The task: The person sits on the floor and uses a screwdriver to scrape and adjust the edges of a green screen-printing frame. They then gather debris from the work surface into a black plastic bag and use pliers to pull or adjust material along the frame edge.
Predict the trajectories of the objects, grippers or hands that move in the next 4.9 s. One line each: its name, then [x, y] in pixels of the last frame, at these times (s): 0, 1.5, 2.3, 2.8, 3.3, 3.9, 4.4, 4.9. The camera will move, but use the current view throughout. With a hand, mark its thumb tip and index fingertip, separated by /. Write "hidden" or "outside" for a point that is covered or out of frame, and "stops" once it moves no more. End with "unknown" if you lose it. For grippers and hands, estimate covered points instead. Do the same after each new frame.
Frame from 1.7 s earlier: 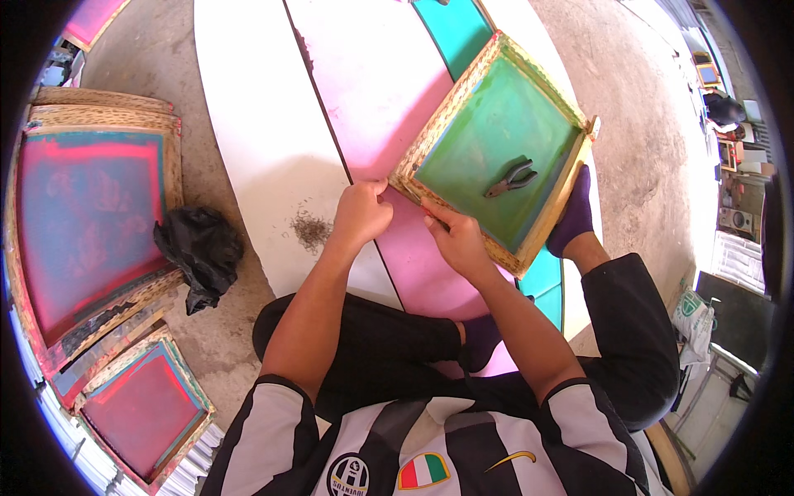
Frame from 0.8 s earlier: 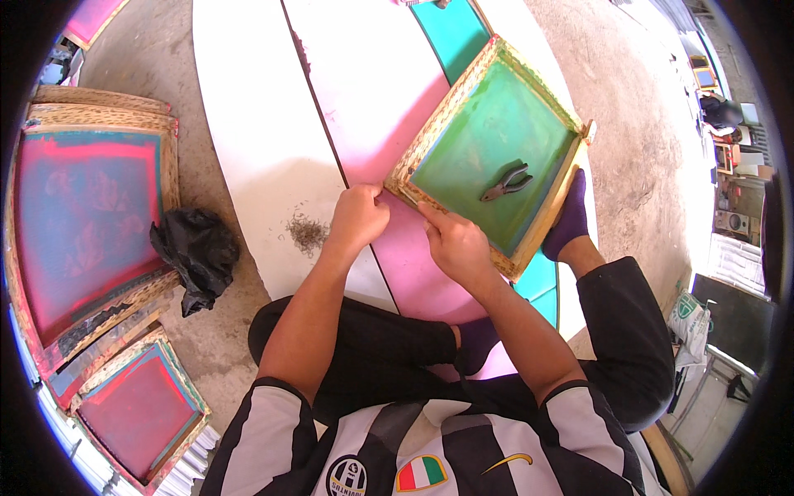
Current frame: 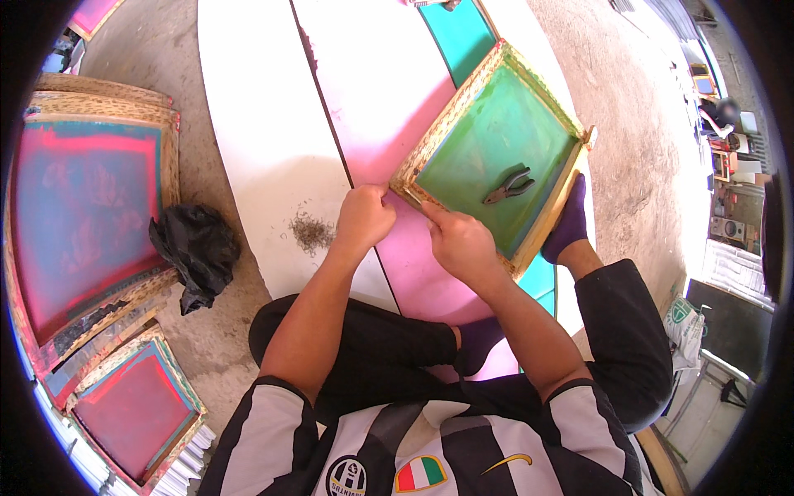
red-handled screwdriver: [427, 213] [428, 218] [431, 215] [433, 219] [438, 219] [442, 220] [436, 218] [433, 216]

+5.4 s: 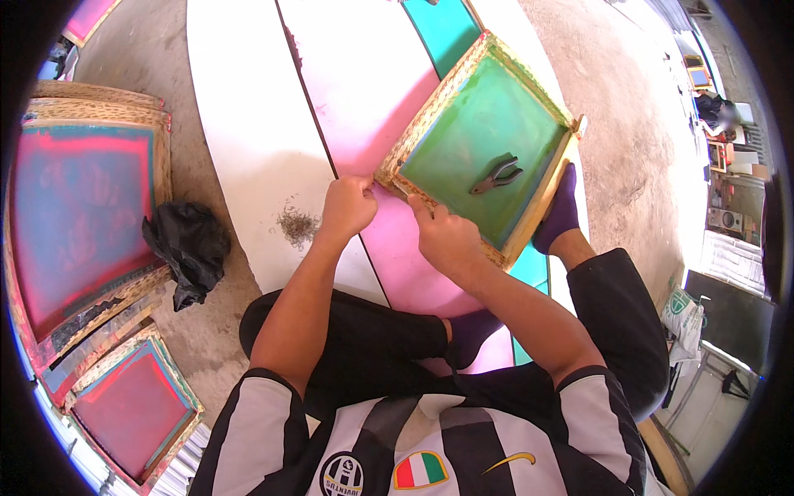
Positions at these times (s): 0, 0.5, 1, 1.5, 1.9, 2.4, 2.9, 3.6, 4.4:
green screen-printing frame: [481, 149] [481, 149] [481, 149] [481, 149] [481, 149] [490, 146] [476, 176] [472, 198] [479, 213]
red-handled screwdriver: [413, 205] [423, 211] [428, 211] [418, 203] [428, 207] [480, 224] [430, 236] [422, 234] [413, 153]
dark-handled pliers: [495, 176] [495, 176] [495, 176] [495, 176] [495, 176] [500, 177] [472, 202] [466, 220] [463, 234]
left hand: [367, 193]/[372, 185] [367, 193]/[373, 183] [366, 190]/[374, 175] [363, 189]/[374, 176] [370, 188]/[373, 177] [399, 194]/[388, 189] [388, 186]/[371, 167] [399, 191]/[367, 152] [397, 198]/[366, 162]
right hand: [427, 223]/[422, 208] [421, 213]/[418, 198] [418, 212]/[416, 185] [423, 211]/[422, 188] [420, 216]/[423, 198] [474, 236]/[483, 227] [424, 250]/[432, 239] [416, 249]/[425, 237] [427, 169]/[415, 150]

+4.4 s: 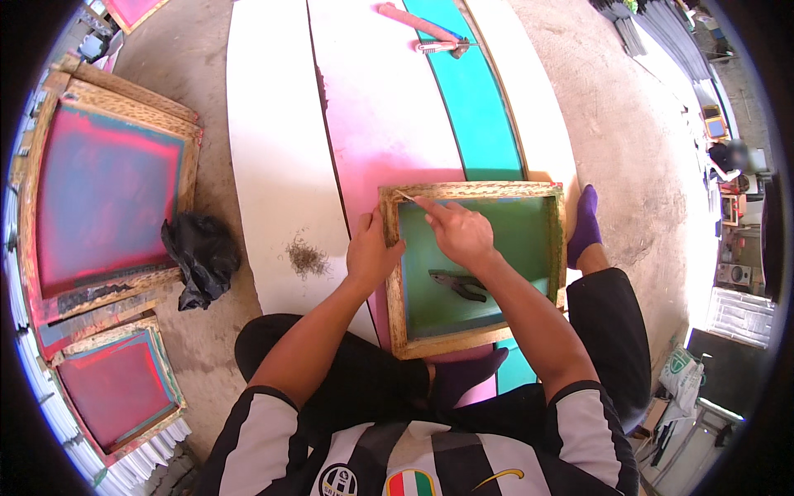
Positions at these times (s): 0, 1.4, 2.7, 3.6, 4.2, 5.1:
green screen-printing frame: [475, 265] [474, 260] [474, 260] [474, 262] [467, 242] [460, 205]
red-handled screwdriver: [419, 203] [423, 199] [424, 205] [489, 183] [475, 158] [507, 250]
dark-handled pliers: [458, 284] [461, 282] [461, 282] [461, 281] [463, 260] [453, 227]
left hand: [401, 243]/[376, 206] [401, 247]/[377, 207] [400, 247]/[378, 205] [399, 247]/[374, 204] [394, 237]/[371, 206] [349, 189]/[325, 186]
right hand: [431, 219]/[422, 200] [439, 213]/[424, 198] [428, 215]/[416, 199] [483, 197]/[495, 171] [471, 171]/[477, 152] [493, 252]/[507, 243]

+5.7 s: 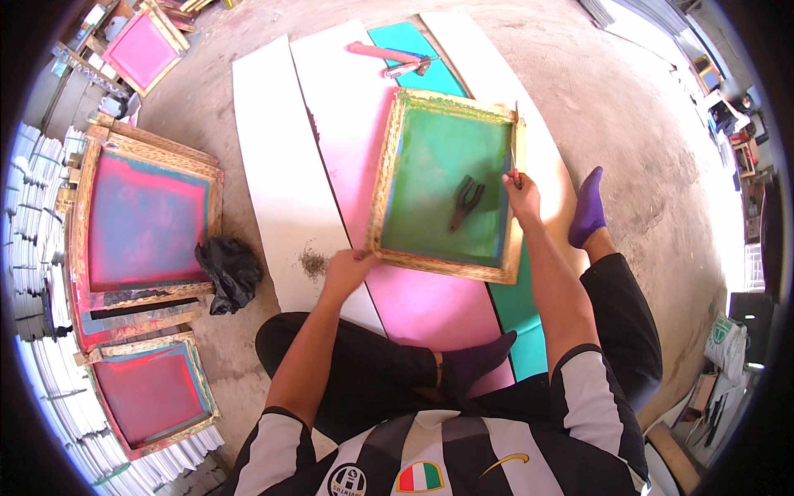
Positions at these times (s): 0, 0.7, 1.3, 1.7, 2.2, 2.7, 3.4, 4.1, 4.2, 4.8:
red-handled screwdriver: [515, 172] [406, 210] stops
black plastic bag: [230, 273] [230, 273] [230, 273] [229, 268] [245, 264] [242, 278] [261, 274] [261, 272] [250, 278] [247, 277]
left hand: [378, 258]/[366, 261] [408, 269]/[411, 254] [298, 286]/[295, 281] [256, 287]/[250, 277] [262, 279]/[254, 278] [268, 293]/[240, 276] [265, 297]/[248, 281] [249, 294]/[231, 283] [252, 295]/[231, 283] [229, 278]/[218, 276]
right hand: [503, 178]/[510, 177] [441, 237]/[450, 217] [360, 321]/[340, 304] [265, 286]/[250, 271] [255, 250]/[242, 235] [261, 269]/[243, 257] [269, 262]/[272, 259] [265, 279]/[253, 282] [260, 277]/[243, 275] [314, 247]/[312, 225]

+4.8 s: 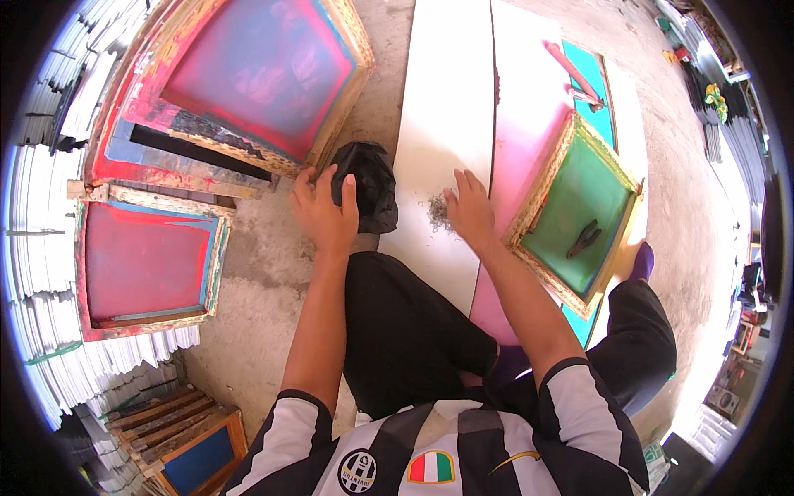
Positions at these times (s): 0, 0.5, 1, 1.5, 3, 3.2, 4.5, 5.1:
pile of small metal debris: [438, 212] [448, 207] [442, 207] [442, 209] [385, 183] [440, 206] hidden [438, 210]
left hand: [353, 178]/[336, 168] [432, 198]/[423, 189] [409, 206]/[406, 199] [423, 224]/[422, 200] [352, 197]/[344, 184] [349, 196]/[344, 184] [361, 184]/[339, 176] [362, 185]/[342, 177]
right hand: [444, 195]/[451, 173] [428, 269]/[416, 236] [438, 274]/[432, 239] [440, 231]/[455, 200] [380, 178]/[380, 178] [355, 182]/[358, 183] [425, 219]/[441, 192] [434, 223]/[443, 194]

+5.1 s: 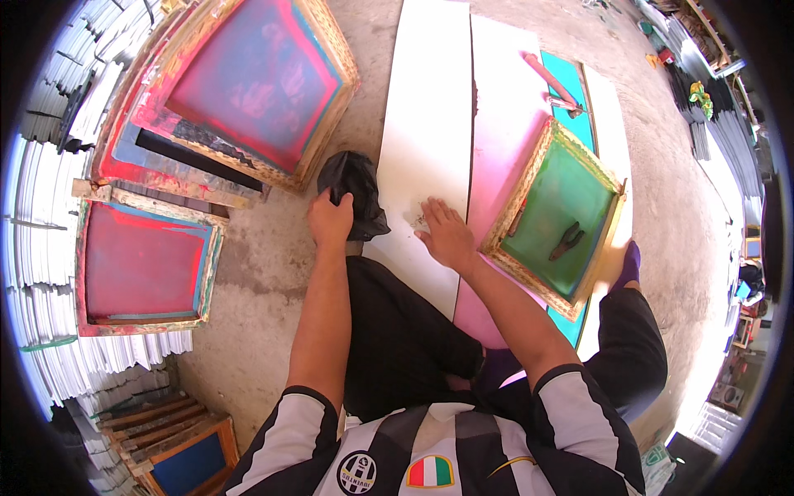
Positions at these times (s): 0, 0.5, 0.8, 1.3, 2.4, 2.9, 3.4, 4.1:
pile of small metal debris: [422, 218] [424, 220] [426, 220] [425, 218] [420, 218] [423, 217] [400, 193] hidden
right hand: [419, 230]/[427, 203] [422, 246]/[434, 219] [426, 265]/[437, 235] [410, 264]/[413, 232] [413, 221]/[426, 207] [422, 218]/[425, 218] [391, 188]/[395, 191] [378, 209]/[385, 190]

